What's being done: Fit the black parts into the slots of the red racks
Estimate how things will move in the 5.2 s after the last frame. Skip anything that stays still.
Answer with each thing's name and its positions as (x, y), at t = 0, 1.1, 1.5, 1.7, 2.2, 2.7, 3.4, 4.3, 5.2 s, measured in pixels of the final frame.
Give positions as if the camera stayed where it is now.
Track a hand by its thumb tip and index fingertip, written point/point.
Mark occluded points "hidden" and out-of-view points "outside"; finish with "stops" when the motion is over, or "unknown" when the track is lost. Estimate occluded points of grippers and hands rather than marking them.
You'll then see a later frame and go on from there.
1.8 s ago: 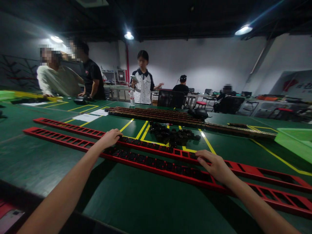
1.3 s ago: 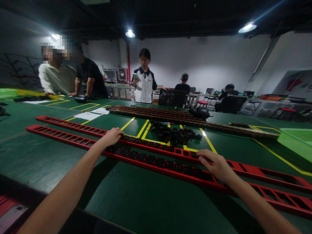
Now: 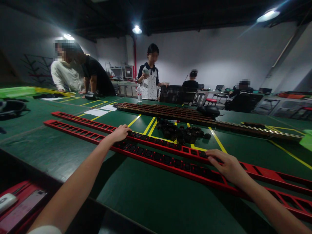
left hand: (127, 132)/(131, 132) (131, 134)/(134, 133) (131, 135)/(135, 133) (132, 136)/(136, 134) (133, 136)/(137, 134) (133, 136)/(136, 134) (137, 136)/(141, 135) (139, 138)/(142, 135) (143, 139)/(145, 136)

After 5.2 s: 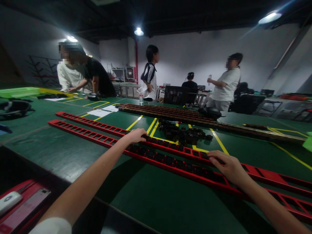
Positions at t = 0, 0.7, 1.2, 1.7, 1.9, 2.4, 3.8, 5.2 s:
small black plastic part: hidden hidden hidden hidden hidden hidden (200, 137) (221, 150)
left hand: (145, 140)/(147, 136) (159, 148)/(159, 141) (158, 148)/(159, 140) (154, 148)/(156, 140) (157, 149)/(156, 140) (154, 146)/(154, 140) (166, 148)/(163, 143) (165, 148)/(162, 145)
right hand: (210, 158)/(207, 157) (214, 156)/(212, 150) (215, 163)/(213, 156) (212, 163)/(210, 155) (211, 164)/(210, 154) (208, 162)/(205, 152) (199, 141)/(197, 136) (220, 149)/(215, 145)

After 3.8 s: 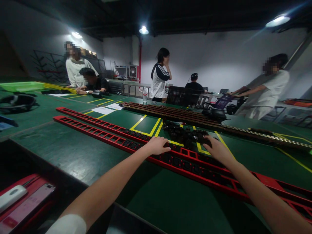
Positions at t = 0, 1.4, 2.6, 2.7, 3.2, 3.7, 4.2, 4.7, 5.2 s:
small black plastic part: (206, 140) (234, 156) (237, 156) (238, 157) (239, 159) (242, 156) (239, 159) stops
right hand: (205, 144)/(203, 139) (227, 154)/(222, 149) (226, 155)/(222, 152) (226, 155)/(222, 153) (224, 155)/(227, 153) (228, 153)/(225, 149) (225, 158)/(224, 151) (222, 155)/(228, 153) (224, 157)/(225, 152)

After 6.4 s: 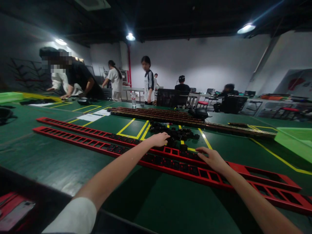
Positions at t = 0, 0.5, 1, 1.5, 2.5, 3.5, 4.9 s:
small black plastic part: (170, 140) (165, 137) (171, 144) (170, 145) (168, 144) (168, 147) (167, 142)
left hand: (167, 142)/(170, 138) (165, 135)/(167, 136) (171, 148)/(174, 142) (171, 149)/(172, 145) (162, 147)/(170, 143) (164, 151)/(172, 141) (169, 146)/(168, 141)

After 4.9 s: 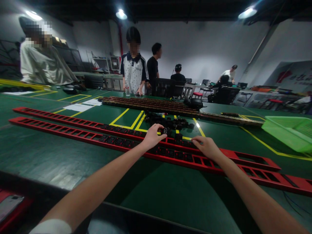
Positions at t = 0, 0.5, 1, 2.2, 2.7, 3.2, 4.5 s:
small black plastic part: (178, 137) (178, 137) (178, 137) (178, 137) (169, 130) (169, 129) (201, 139)
small black plastic part: (163, 131) (165, 135) (165, 137) (162, 138) stops
left hand: (165, 135)/(164, 129) (165, 139)/(167, 132) (164, 141)/(168, 135) (164, 141)/(166, 136) stops
right hand: (193, 140)/(190, 142) (193, 140)/(190, 142) (193, 140)/(190, 142) (193, 140)/(190, 142) (172, 134)/(168, 129) (171, 131)/(167, 126) (201, 141)/(199, 136)

